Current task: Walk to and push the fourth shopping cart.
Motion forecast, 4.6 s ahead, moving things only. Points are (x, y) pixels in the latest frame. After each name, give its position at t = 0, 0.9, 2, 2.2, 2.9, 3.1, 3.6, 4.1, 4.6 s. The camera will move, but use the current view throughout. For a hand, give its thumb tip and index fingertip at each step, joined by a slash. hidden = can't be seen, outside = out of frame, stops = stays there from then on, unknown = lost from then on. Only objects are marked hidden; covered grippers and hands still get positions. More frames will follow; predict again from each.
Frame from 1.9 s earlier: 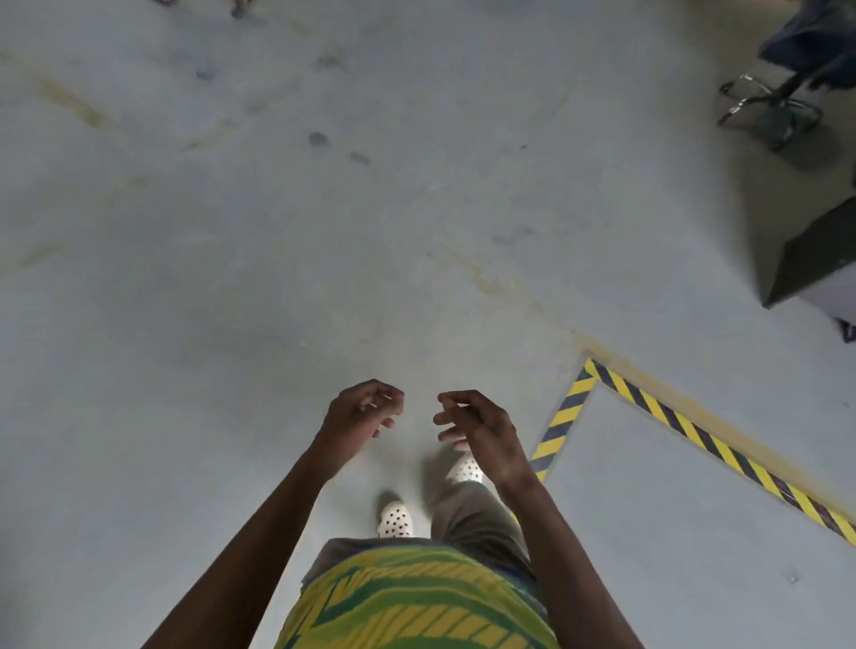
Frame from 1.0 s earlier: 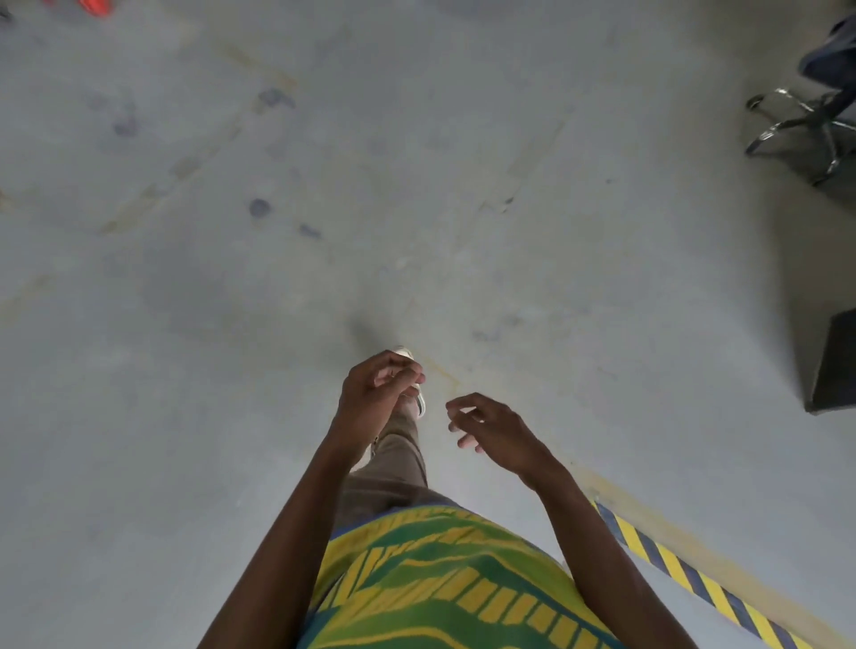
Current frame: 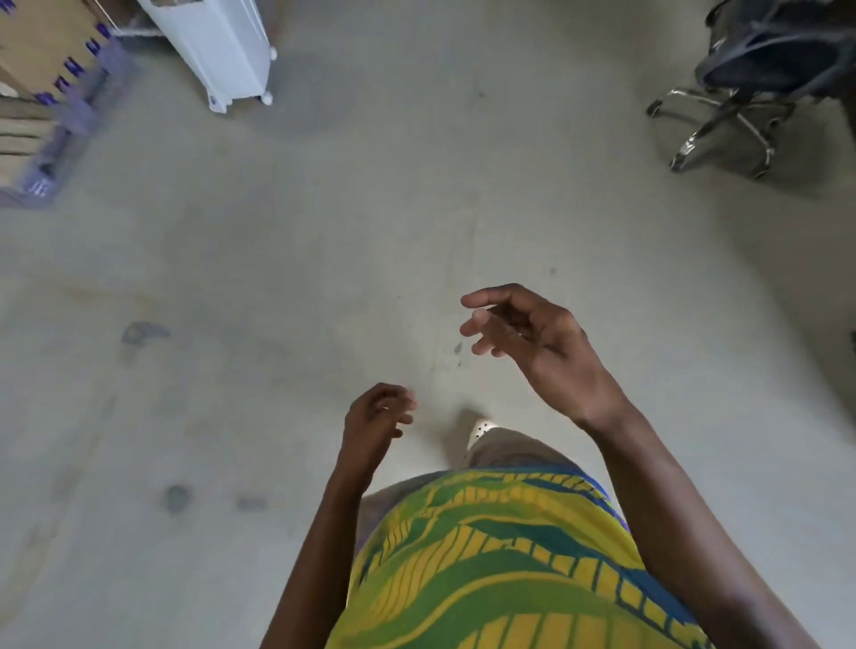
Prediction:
left hand: (410, 399)/(411, 399) outside outside outside outside outside outside outside outside
right hand: (483, 315)/(468, 306) (354, 6)/(349, 5) outside outside outside outside outside outside outside

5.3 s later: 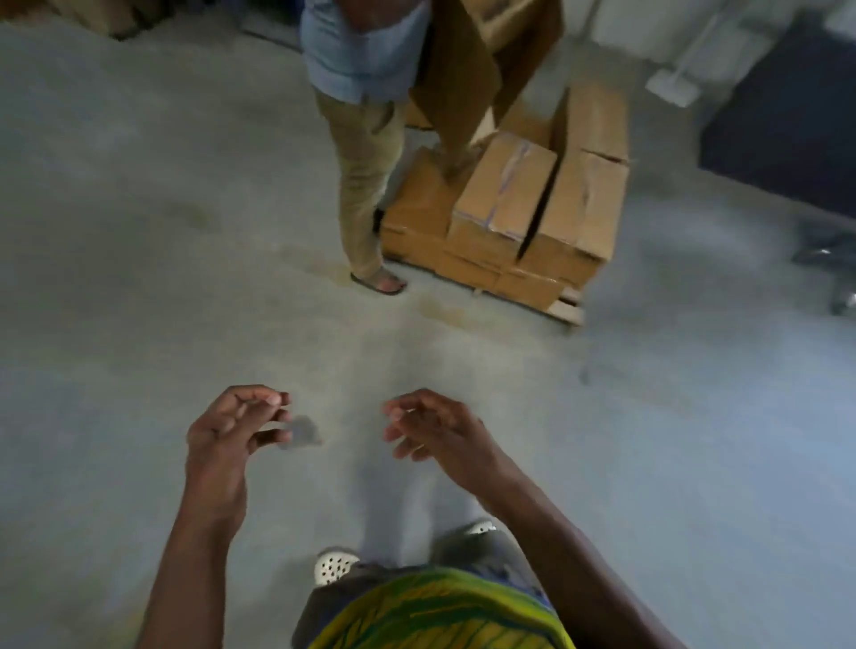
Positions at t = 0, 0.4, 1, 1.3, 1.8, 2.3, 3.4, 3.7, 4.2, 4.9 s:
left hand: (276, 403)/(278, 403) (564, 407)/(560, 405) (804, 441)/(814, 441) outside outside outside outside unknown
right hand: (401, 419)/(392, 415) (627, 414)/(608, 410) outside outside outside outside outside unknown

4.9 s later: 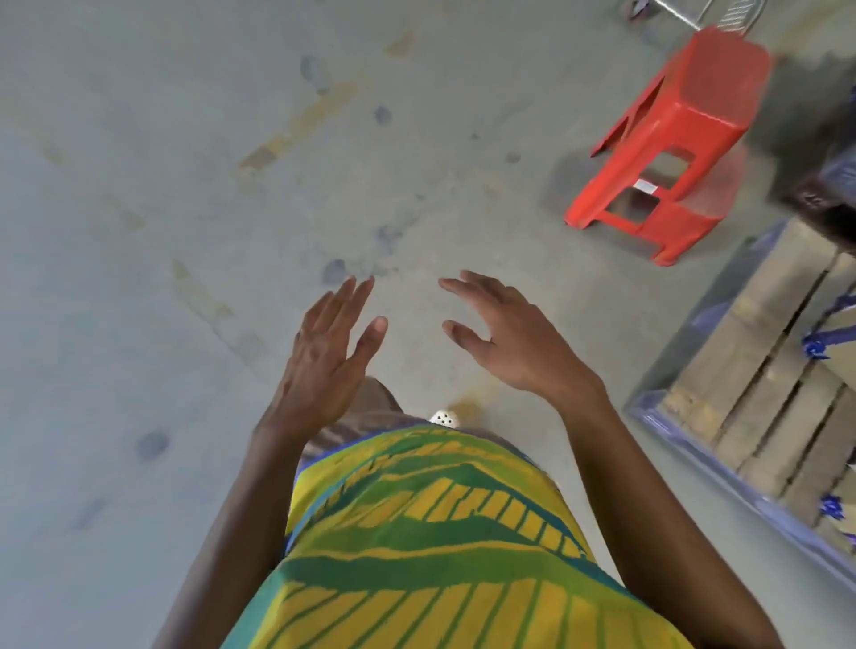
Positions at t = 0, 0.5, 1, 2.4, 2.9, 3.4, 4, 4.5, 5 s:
wire shopping cart with red handle ends: (702, 11) (702, 11) (702, 11) (702, 11) (702, 11) (702, 11) outside outside outside
left hand: (378, 322)/(368, 280) (416, 42)/(415, 40) outside outside outside outside outside outside outside
right hand: (448, 324)/(443, 279) (469, 84)/(474, 62) outside outside outside outside outside outside outside

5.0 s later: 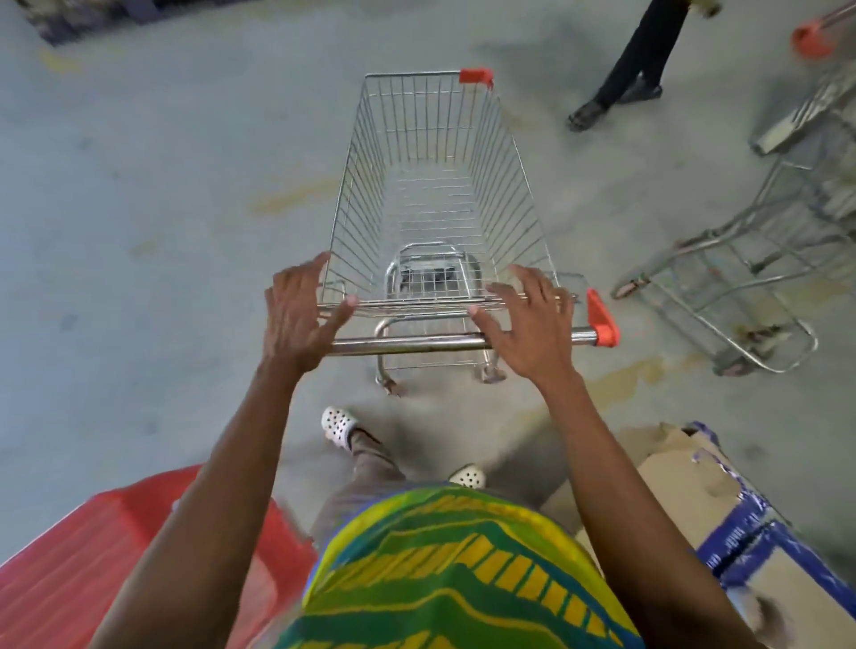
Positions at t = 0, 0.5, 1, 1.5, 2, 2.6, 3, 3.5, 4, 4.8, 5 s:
wire shopping cart with red handle ends: (432, 221) (436, 206) (450, 185) (448, 187) (441, 187) (415, 150) (387, 109) (327, 49) (229, 36) (58, 34) (5, 32)
left hand: (353, 299)/(329, 263) (318, 247)/(305, 247) (345, 234)/(335, 229) (345, 238)/(339, 233) (358, 247)/(348, 243) (389, 168)/(373, 176) (366, 83)/(355, 91) outside outside outside outside
right hand: (475, 309)/(491, 290) (451, 274)/(468, 273) (487, 257)/(496, 251) (497, 256)/(504, 251) (519, 252)/(516, 244) (529, 140)/(518, 143) (479, 38)/(471, 45) outside outside outside outside

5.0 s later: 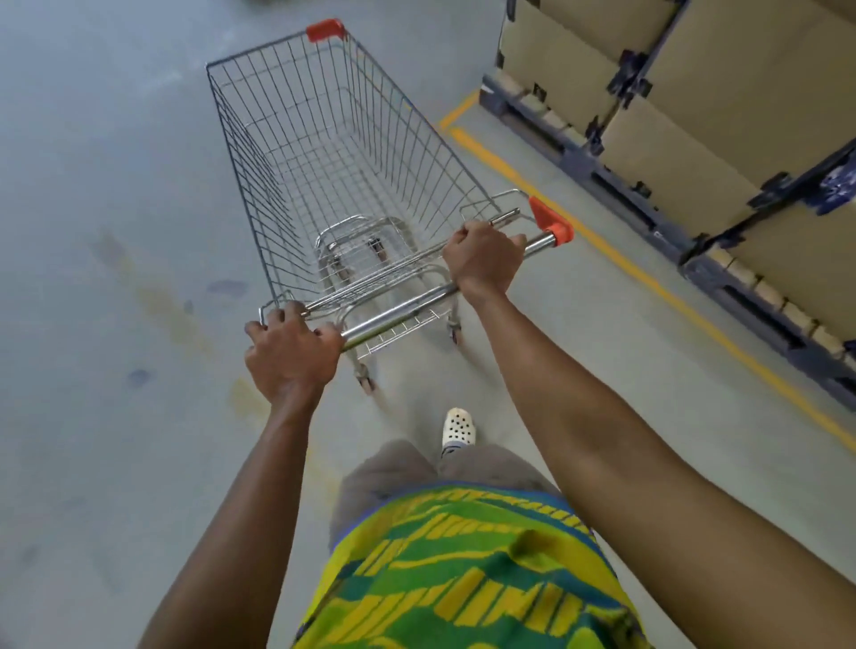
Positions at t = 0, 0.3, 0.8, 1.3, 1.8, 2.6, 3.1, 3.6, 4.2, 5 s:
wire shopping cart with red handle ends: (345, 194) (278, 68) outside outside outside outside outside outside outside outside
left hand: (324, 325)/(302, 315) (257, 195)/(241, 190) (191, 1)/(201, 27) outside outside outside outside outside outside outside
right hand: (469, 234)/(466, 243) (376, 121)/(379, 139) outside outside outside outside outside outside outside outside

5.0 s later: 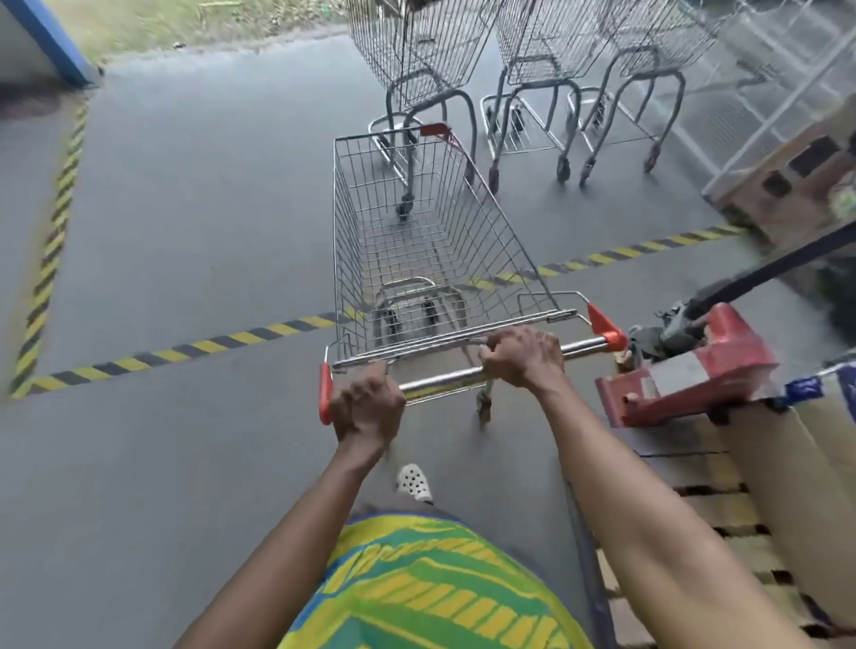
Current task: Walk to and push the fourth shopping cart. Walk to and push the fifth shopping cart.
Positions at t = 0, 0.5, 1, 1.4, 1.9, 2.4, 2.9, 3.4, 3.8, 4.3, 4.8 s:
wire shopping cart with red handle ends: (421, 261) (371, 165) (317, 82) (287, 41) outside outside outside (318, 123) (318, 123) (318, 123) hidden
left hand: (371, 379)/(378, 397) (375, 257)/(376, 269) (332, 145)/(335, 172) (289, 108)/(298, 130) (210, 52)/(222, 72) (205, 21)/(213, 33) (222, 18)/(212, 27) (247, 119)/(242, 132) (255, 265)/(255, 284) (160, 417)/(166, 415) outside
right hand: (484, 348)/(491, 353) (458, 220)/(462, 230) (396, 117)/(401, 128) (348, 83)/(361, 102) (287, 49)/(301, 66) (301, 60)/(290, 15) (306, 58)/(299, 6) (304, 121)/(304, 105) (295, 211)/(304, 209) (190, 368)/(199, 368) outside

